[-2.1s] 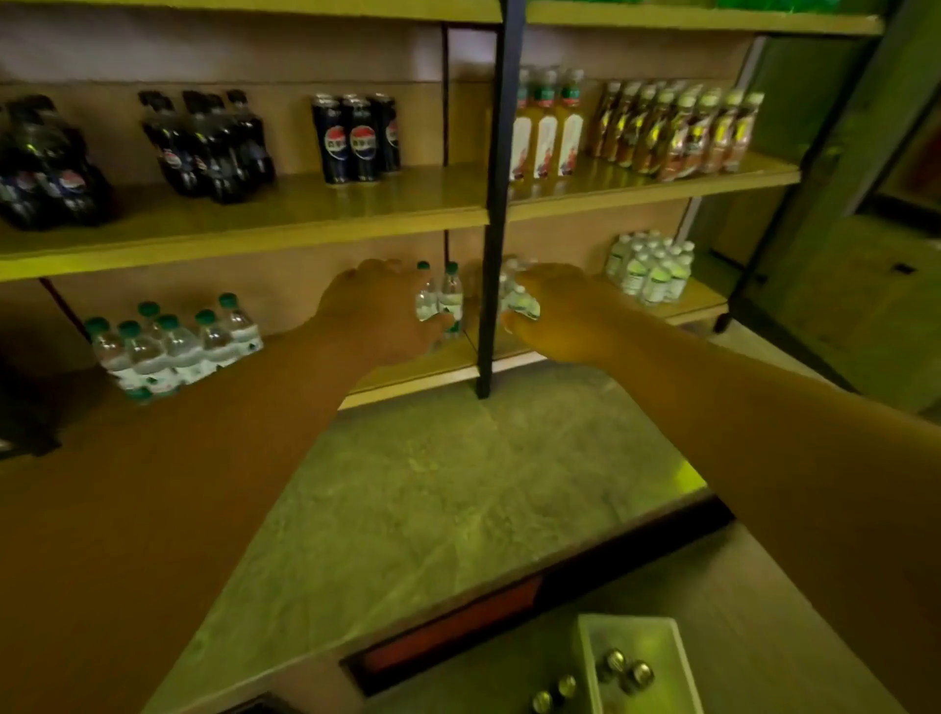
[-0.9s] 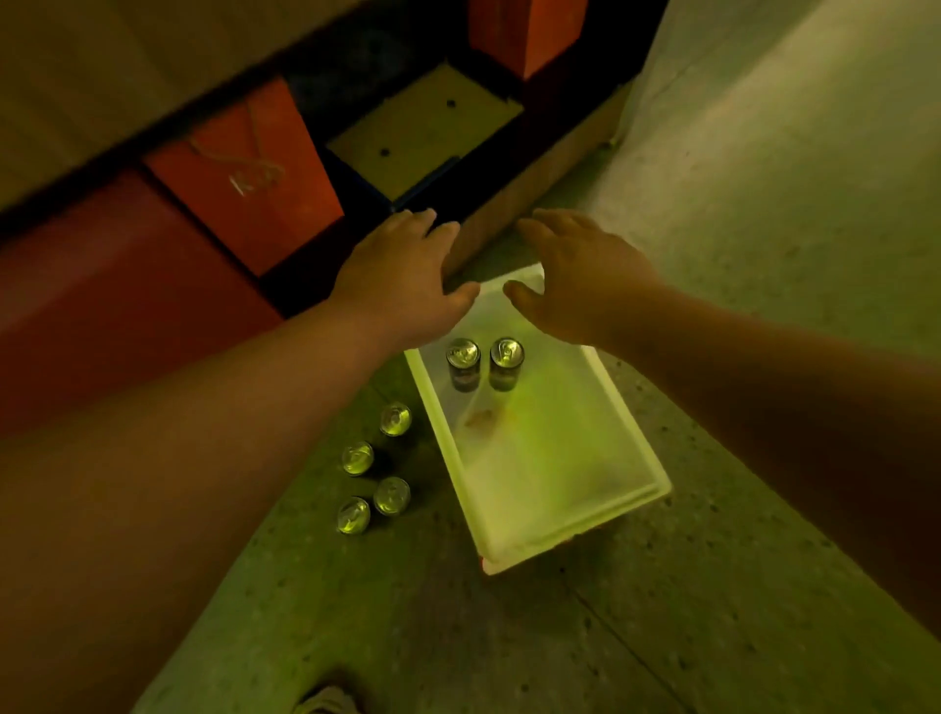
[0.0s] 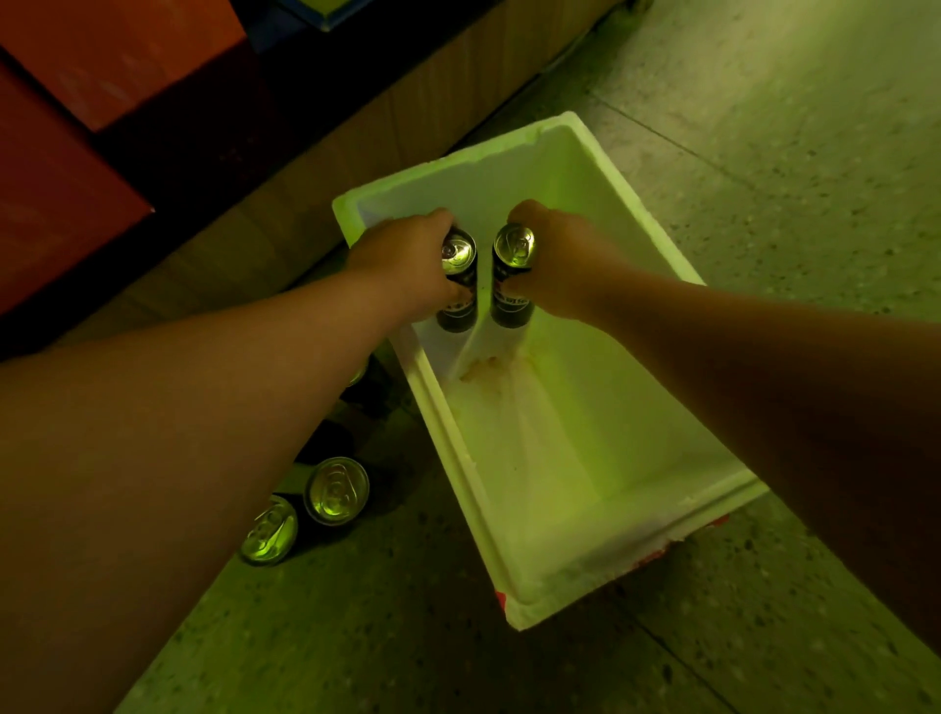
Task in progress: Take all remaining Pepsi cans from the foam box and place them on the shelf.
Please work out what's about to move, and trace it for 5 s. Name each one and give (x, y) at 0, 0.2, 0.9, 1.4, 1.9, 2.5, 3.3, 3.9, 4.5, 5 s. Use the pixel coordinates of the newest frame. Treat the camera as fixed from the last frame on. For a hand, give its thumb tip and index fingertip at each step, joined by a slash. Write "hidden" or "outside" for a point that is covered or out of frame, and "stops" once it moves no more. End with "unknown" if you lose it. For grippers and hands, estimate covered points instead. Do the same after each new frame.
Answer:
left hand: (468, 295)/(454, 236) (465, 283)/(455, 216) unknown
right hand: (513, 282)/(515, 223) (516, 268)/(514, 195) unknown

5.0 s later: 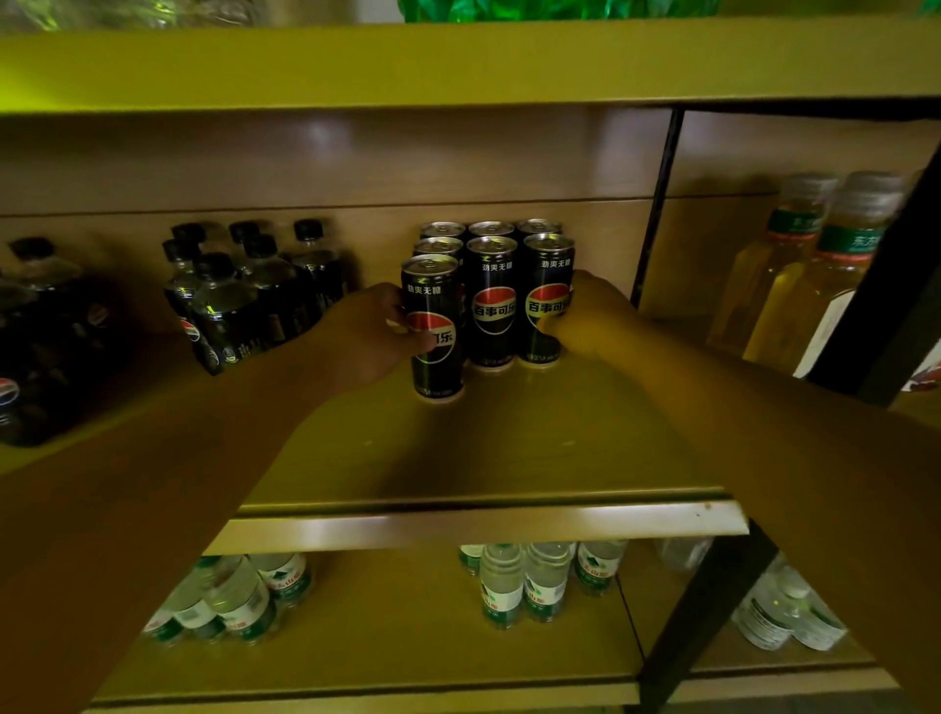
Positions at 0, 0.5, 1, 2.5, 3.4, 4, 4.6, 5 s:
black Pepsi can: (544, 300) (545, 274) stops
left hand: (434, 330)/(417, 301) (433, 340)/(389, 306) (448, 441)/(430, 347) outside outside outside outside unknown
right hand: (536, 330)/(547, 295) (554, 342)/(576, 329) (500, 453)/(518, 357) outside outside outside outside unknown

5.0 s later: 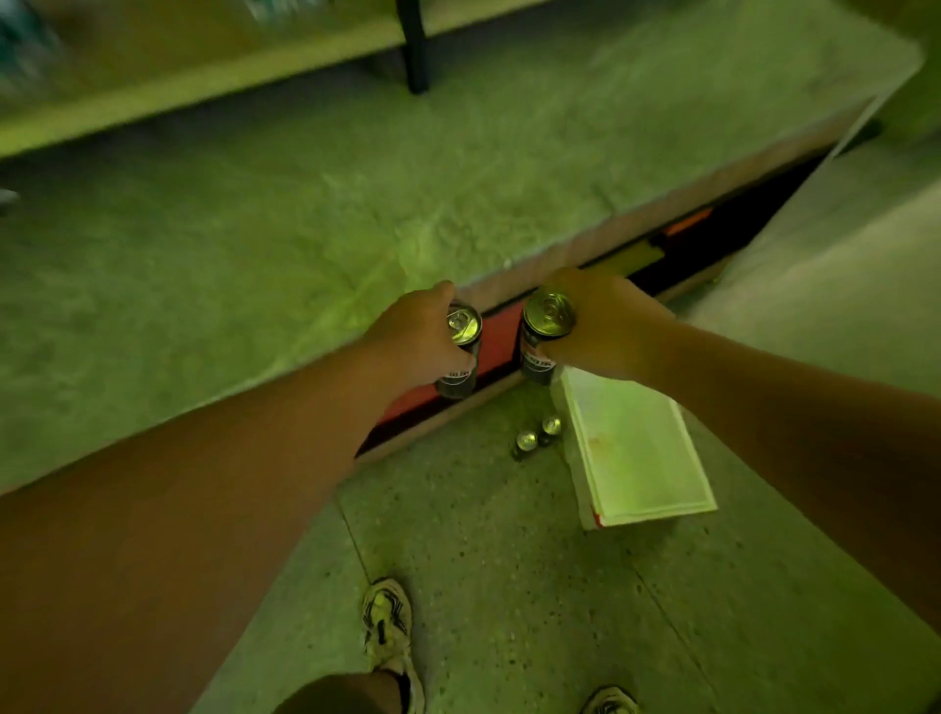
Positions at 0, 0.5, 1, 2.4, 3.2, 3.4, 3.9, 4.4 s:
black Pepsi can: (460, 350) outside hidden outside outside outside outside outside
black Pepsi can: (544, 334) outside hidden outside outside outside outside outside
left hand: (472, 362)/(457, 309) outside unknown
right hand: (540, 344)/(537, 301) outside unknown

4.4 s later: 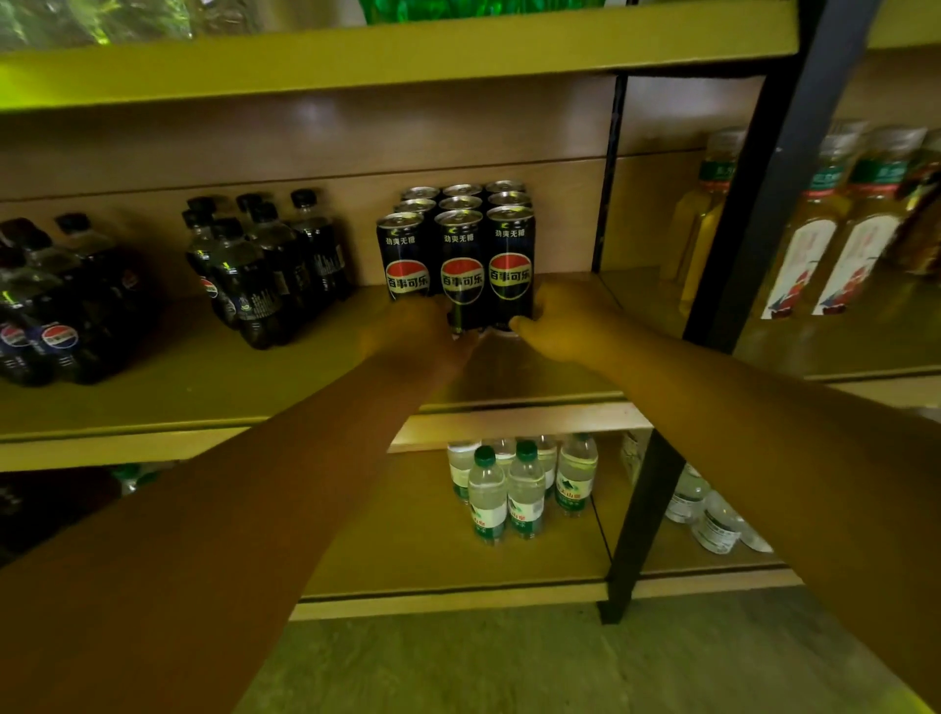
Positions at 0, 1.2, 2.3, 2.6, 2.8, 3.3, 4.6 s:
left hand: (483, 331)/(461, 312) outside outside outside outside outside outside
right hand: (509, 323)/(517, 312) outside outside outside outside outside outside

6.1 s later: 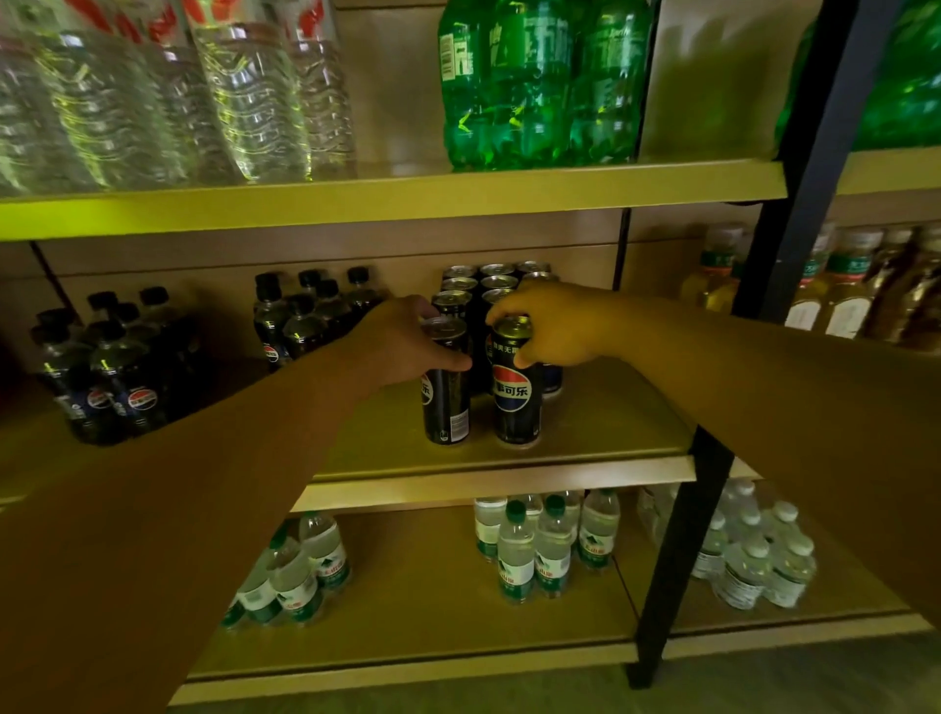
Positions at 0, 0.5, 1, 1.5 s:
black Pepsi can: (516, 380) (516, 379) (513, 377) (499, 363)
left hand: (473, 363)/(443, 322) (462, 403)/(429, 362) (454, 409)/(437, 373) (468, 392)/(442, 365)
right hand: (517, 362)/(485, 318) (501, 400)/(519, 352) (507, 414)/(524, 397) (494, 396)/(510, 379)

